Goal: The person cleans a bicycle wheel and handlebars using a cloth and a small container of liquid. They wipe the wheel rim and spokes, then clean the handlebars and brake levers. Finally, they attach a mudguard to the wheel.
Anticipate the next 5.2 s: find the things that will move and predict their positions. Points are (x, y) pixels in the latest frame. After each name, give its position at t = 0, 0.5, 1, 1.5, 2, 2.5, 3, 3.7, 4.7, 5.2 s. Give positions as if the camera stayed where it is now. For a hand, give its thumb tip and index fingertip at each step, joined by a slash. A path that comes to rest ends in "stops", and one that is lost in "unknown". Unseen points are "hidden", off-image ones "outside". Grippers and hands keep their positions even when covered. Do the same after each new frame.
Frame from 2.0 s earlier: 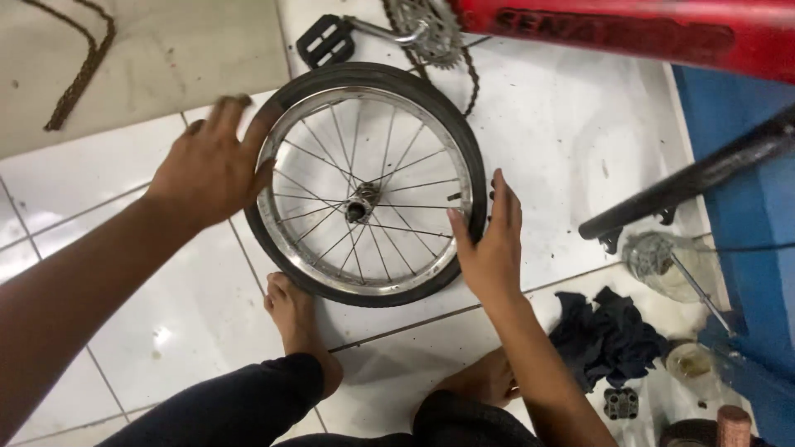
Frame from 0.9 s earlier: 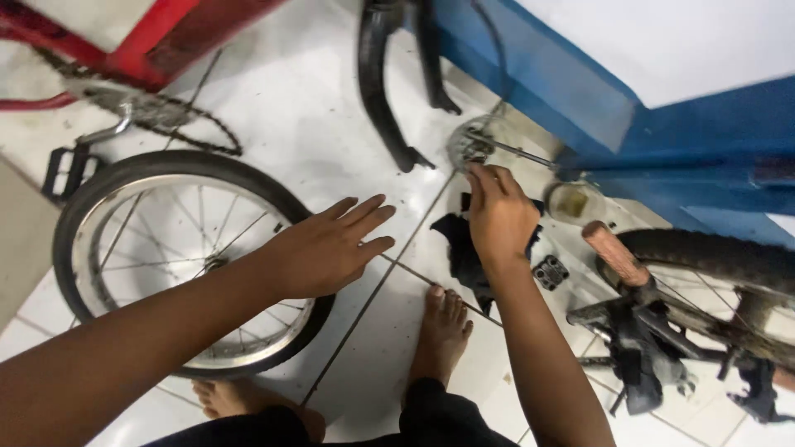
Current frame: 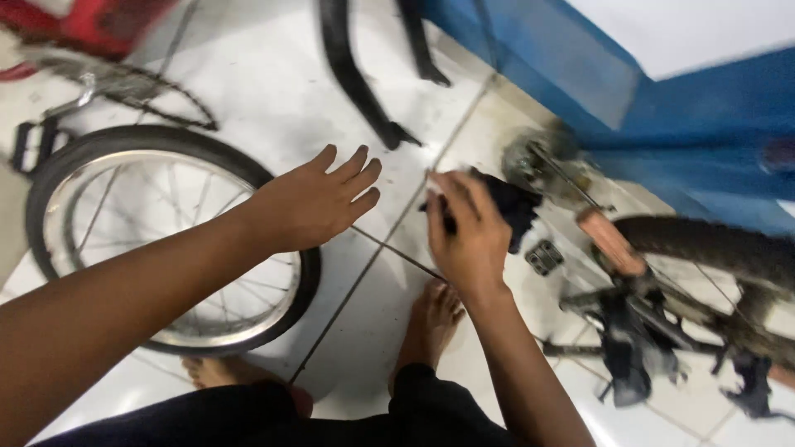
small spoked bicycle wheel with black tire: (171, 241) (171, 241) (202, 254) (304, 267) (295, 291) (301, 294) stops
red bicycle frame with black fork: (106, 22) (106, 22) (106, 22) (106, 22) (106, 22) outside outside outside outside outside
left hand: (337, 215)/(369, 189) (173, 237)/(177, 186) (165, 216)/(93, 148) (263, 227)/(239, 166) (217, 260)/(205, 213) (207, 267)/(193, 217) (181, 241)/(162, 132) (266, 247)/(257, 181) (213, 196)/(156, 108) (154, 137)/(202, 91)
right hand: (429, 192)/(427, 174) (275, 182)/(266, 156) (282, 231)/(304, 186) (402, 260)/(419, 222) (352, 235)/(362, 197) (303, 36)/(303, 14) (279, 62)/(362, 27) outside (142, 45)/outside (61, 72)/(132, 13)

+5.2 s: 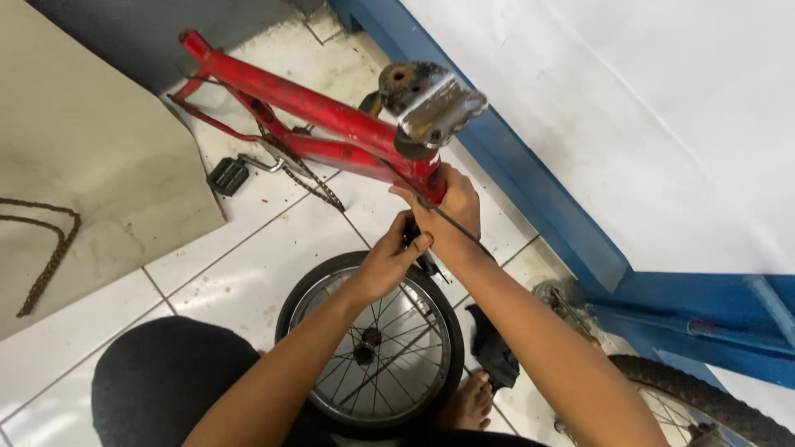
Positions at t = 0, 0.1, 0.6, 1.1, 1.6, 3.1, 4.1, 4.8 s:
small spoked bicycle wheel with black tire: (369, 344) (369, 344) (369, 344) (369, 344) (369, 344) (369, 344) (391, 328) (426, 303)
red bicycle frame with black fork: (325, 127) (328, 125) (353, 129) (366, 117) (377, 113) (409, 125) (418, 143) (388, 144)
left hand: (432, 227)/(431, 210) (431, 222)/(432, 214) (455, 234)/(439, 236) (461, 214)/(446, 229) (465, 210)/(448, 230) (442, 182)/(425, 217) (440, 172)/(423, 210) (420, 156)/(396, 197)
right hand: (391, 189)/(430, 179) (393, 188)/(432, 179) (424, 217)/(440, 180) (459, 214)/(478, 175) (459, 208)/(475, 175) (452, 290)/(503, 252) (448, 308)/(457, 299) (472, 290)/(487, 280)

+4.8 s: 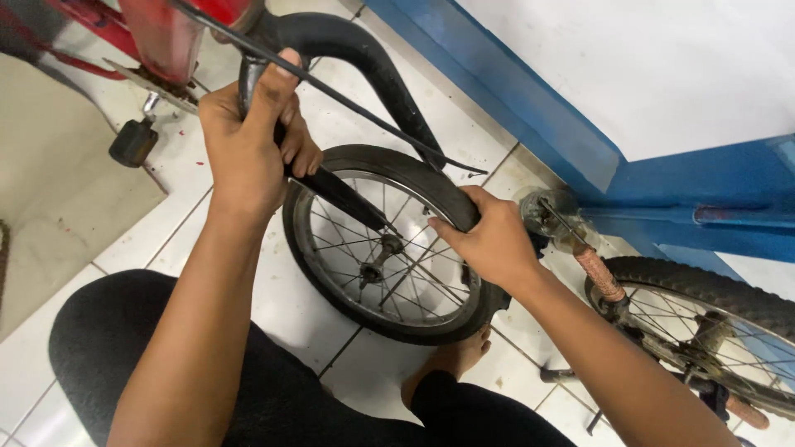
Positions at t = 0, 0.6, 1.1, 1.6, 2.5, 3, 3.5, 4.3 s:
small spoked bicycle wheel with black tire: (390, 246) (385, 234) (394, 194) (386, 183) (393, 178) (396, 174) (406, 170) (414, 174)
red bicycle frame with black fork: (161, 31) (62, 23) outside (97, 12) (101, 4) (139, 20) (157, 10) (180, 13)
left hand: (283, 56)/(280, 127) (187, 36)/(209, 125) (256, 72)/(250, 149) (242, 84)/(244, 160) (247, 67)/(269, 135) (278, 72)/(279, 142) (276, 52)/(281, 118) (307, 78)/(298, 148)
right hand: (431, 223)/(448, 208) (416, 235)/(438, 176) (413, 214)/(428, 155) (413, 208)/(429, 144) (418, 219)/(415, 148) (412, 204)/(413, 135) (426, 199)/(427, 131) (424, 203)/(435, 133)

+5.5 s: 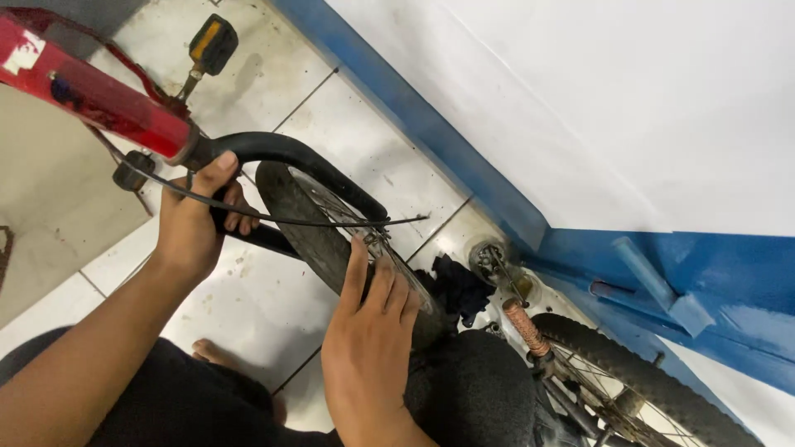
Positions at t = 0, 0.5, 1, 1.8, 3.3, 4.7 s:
small spoked bicycle wheel with black tire: (352, 252) (342, 252) (340, 258) (328, 239) (327, 233) (335, 234)
red bicycle frame with black fork: (87, 89) (86, 99) (117, 109) (141, 84) (132, 77) (143, 62)
left hand: (231, 157)/(226, 215) (225, 166)/(213, 214) (227, 161)/(209, 211) (261, 129)/(232, 185) (256, 128)/(232, 178) (264, 128)/(243, 187)
right hand: (350, 305)/(360, 244) (340, 312)/(352, 252) (326, 335)/(354, 272) (342, 287)/(364, 235) (341, 277)/(368, 235) (345, 281)/(368, 231)

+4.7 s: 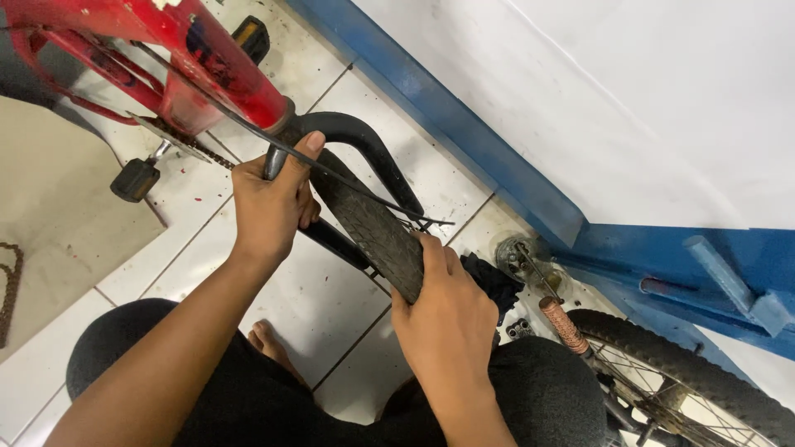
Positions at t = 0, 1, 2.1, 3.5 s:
small spoked bicycle wheel with black tire: (385, 242) (370, 247) (415, 262) (409, 260)
red bicycle frame with black fork: (193, 68) (148, 68) (227, 97) (226, 104)
left hand: (316, 134)/(296, 198) (329, 154)/(321, 137) (331, 145)/(326, 160) (331, 147)/(331, 162)
right hand: (397, 291)/(421, 238) (380, 293)/(418, 247) (533, 319)/(517, 300) (515, 286)/(500, 267)

